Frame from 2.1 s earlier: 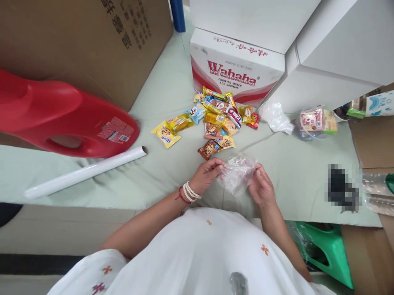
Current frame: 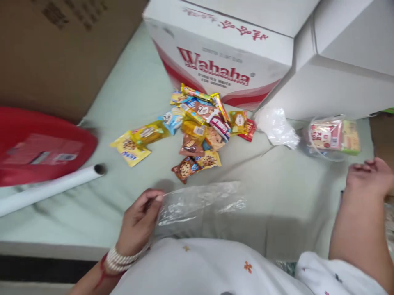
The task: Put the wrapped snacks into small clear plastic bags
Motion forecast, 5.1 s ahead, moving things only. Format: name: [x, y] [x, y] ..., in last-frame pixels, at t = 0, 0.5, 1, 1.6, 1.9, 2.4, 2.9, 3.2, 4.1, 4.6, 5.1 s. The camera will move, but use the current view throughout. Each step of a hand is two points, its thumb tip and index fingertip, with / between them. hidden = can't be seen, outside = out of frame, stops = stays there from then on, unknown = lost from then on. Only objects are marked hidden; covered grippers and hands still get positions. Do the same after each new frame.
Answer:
small clear plastic bag: [200, 205] [207, 220] [177, 241] [211, 236] [218, 225] [228, 213] [235, 220] [236, 224] [214, 198] [230, 211] [233, 209]
brown cookie packet: [186, 169] [186, 169] [186, 169] [186, 169] [186, 169] [186, 169] [186, 169] [186, 169] [186, 169] [180, 176] [169, 185]
left hand: [166, 196]/[164, 197] [188, 203]/[191, 197] [177, 221]/[184, 212] [210, 229]/[206, 219] [210, 214]/[204, 208] [214, 225]/[209, 220] [236, 208]/[236, 205] [234, 214]/[231, 217] [173, 180]/[171, 180] [204, 213]/[206, 212] [193, 216]/[205, 212]
right hand: [369, 161]/[374, 160] [205, 217]/[202, 218] [177, 227]/[191, 225] [210, 226]/[211, 224] [219, 216]/[219, 218] [226, 212]/[224, 213] [217, 234]/[213, 237] [216, 237]/[214, 240] [246, 205]/[249, 206] [255, 203]/[259, 203] [272, 179]/[272, 173]

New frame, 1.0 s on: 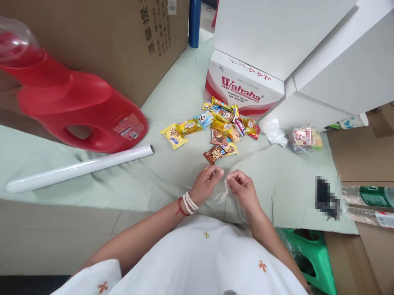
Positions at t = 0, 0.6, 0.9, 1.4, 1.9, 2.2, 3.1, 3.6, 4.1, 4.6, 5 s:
small clear plastic bag: [224, 188] [246, 187] [249, 182] [252, 178] [256, 182] [257, 186] [240, 170] [251, 179] [252, 180] [244, 183] [248, 182]
pale orange cracker packet: [234, 134] [234, 134] [234, 134] [234, 134] [234, 134] [234, 134] [234, 134] [234, 134] [234, 134] [244, 141] [239, 181]
left hand: [226, 173]/[224, 174] [247, 177]/[238, 180] [243, 172]/[234, 175] [242, 186]/[236, 186] [255, 176]/[253, 176] [253, 180]/[251, 184] [213, 155]/[208, 158] [234, 178]/[234, 180] [222, 185]/[231, 183] [211, 193]/[227, 172] [210, 195]/[227, 184]
right hand: [228, 175]/[230, 181] [245, 179]/[241, 184] [249, 174]/[245, 181] [251, 174]/[247, 179] [245, 192]/[242, 194] [244, 194]/[242, 197] [261, 174]/[261, 179] [266, 174]/[267, 177] [274, 162]/[273, 159] [245, 147]/[247, 140] [247, 193]/[246, 176]

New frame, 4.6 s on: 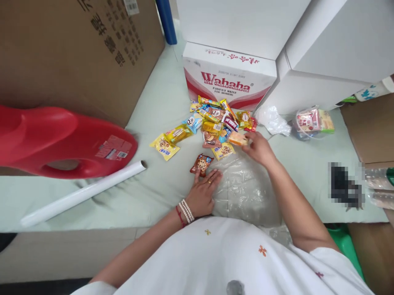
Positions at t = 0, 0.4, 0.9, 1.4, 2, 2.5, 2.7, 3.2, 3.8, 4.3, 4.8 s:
small clear plastic bag: [243, 187] [247, 185] [250, 179] [238, 173] [237, 181] [238, 182] [246, 181] [250, 181] [252, 183] [244, 188] [248, 180]
pale orange cracker packet: [238, 139] [238, 185] [241, 183] [241, 183] [238, 182] [240, 182] [241, 184] [241, 184] [241, 184] [241, 184] hidden
red snack packet: [251, 125] [251, 125] [251, 125] [251, 125] [251, 125] [251, 125] [251, 125] [250, 125] [282, 149] [247, 174] [243, 184]
left hand: [210, 201]/[224, 176] [209, 203]/[225, 189] [215, 186]/[217, 187] [213, 179]/[217, 172] [221, 178]/[225, 176] [225, 179]/[223, 171] [226, 177]/[226, 167] [229, 173]/[230, 159] [237, 177]/[237, 175] [231, 206]/[236, 209] [235, 183]/[237, 182]
right hand: [240, 147]/[242, 138] [248, 196]/[244, 179] [270, 200]/[264, 201] [247, 162]/[249, 146] [249, 191]/[234, 187] [250, 185]/[241, 178] [256, 163]/[252, 156] [253, 128]/[256, 132] [284, 154]/[287, 155] [254, 174]/[252, 174] [252, 193]/[250, 180]

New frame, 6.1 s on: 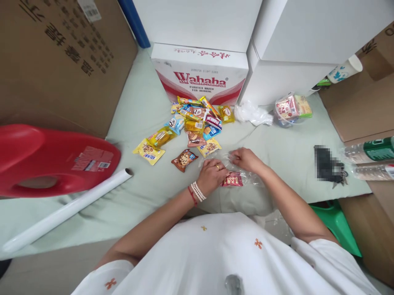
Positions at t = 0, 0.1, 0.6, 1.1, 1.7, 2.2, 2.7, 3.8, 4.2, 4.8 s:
small clear plastic bag: [236, 172] [232, 172] [225, 179] [223, 180] [228, 179] [234, 180] [237, 179] [331, 111] [302, 101] [305, 100]
pale orange cracker packet: hidden hidden hidden hidden hidden hidden hidden [328, 107] [301, 101] [303, 100]
red snack packet: [233, 179] [232, 177] [225, 180] [225, 181] [228, 180] [233, 181] [234, 181] [325, 119] hidden hidden
left hand: [229, 173]/[228, 175] [228, 172]/[227, 174] [210, 180]/[213, 185] [212, 181]/[210, 180] [224, 182]/[230, 178] [228, 180]/[226, 175] [235, 184]/[229, 179] [194, 176]/[192, 179] [191, 185]/[191, 185] [191, 186]/[192, 187]
right hand: [233, 162]/[229, 159] [234, 165]/[228, 165] [235, 185]/[222, 183] [235, 188]/[224, 185] [237, 186]/[226, 185] [246, 178]/[244, 165] [252, 182]/[250, 182] [339, 117]/[339, 106] [306, 101]/[310, 106] [272, 122]/[270, 121]

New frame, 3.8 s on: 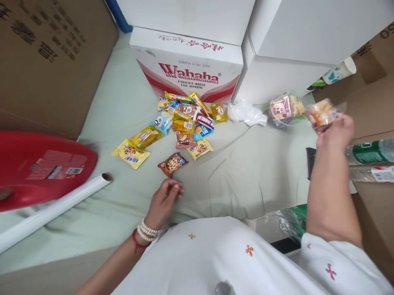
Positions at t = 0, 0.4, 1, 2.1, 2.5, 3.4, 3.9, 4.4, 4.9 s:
small clear plastic bag: [324, 115] [297, 102] stops
pale orange cracker packet: [321, 110] [295, 102] stops
small clear plastic bag: hidden hidden [263, 119] [210, 176] [205, 183] [217, 188] [212, 184] [207, 186] [204, 194]
folded plastic bags: hidden [257, 119] [255, 116] [237, 146] stops
left hand: [182, 183]/[181, 185] [180, 192]/[180, 191] [179, 193]/[181, 194] [211, 173]/[208, 179] [202, 180]/[200, 185] [202, 198]/[200, 195] [208, 189]/[207, 184] [205, 174]/[205, 180] [207, 189]/[207, 186]
right hand: [332, 121]/[332, 110] [300, 103]/[304, 108] [266, 124]/[264, 122] [213, 185]/[215, 183] [210, 182]/[213, 183] [243, 181]/[247, 179] [229, 176]/[232, 173] [210, 183]/[213, 183] [207, 186]/[210, 188]

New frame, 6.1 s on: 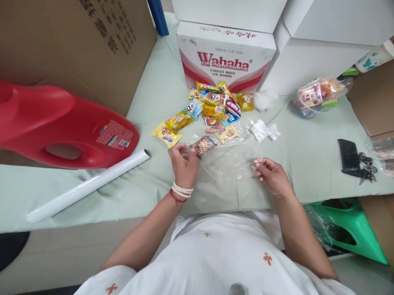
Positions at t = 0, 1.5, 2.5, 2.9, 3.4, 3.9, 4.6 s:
small clear plastic bag: [227, 162] [234, 177] [235, 177] [236, 180] [235, 177] [235, 177] [238, 173]
yellow cookie packet: [227, 134] [216, 128] [229, 117] [214, 85] [193, 75] [208, 114] [231, 174]
maroon-and-white snack packet: [233, 107] [233, 107] [234, 99] [241, 111] stops
left hand: [195, 148]/[188, 148] [213, 187]/[217, 174] [212, 186]/[216, 175] [212, 186]/[216, 175] [211, 184]/[216, 175] [211, 183]/[215, 175] [211, 184]/[213, 169]
right hand: [254, 164]/[255, 164] [219, 135]/[218, 129] [235, 126]/[229, 113] [215, 98]/[216, 82] [198, 92]/[200, 81] unknown

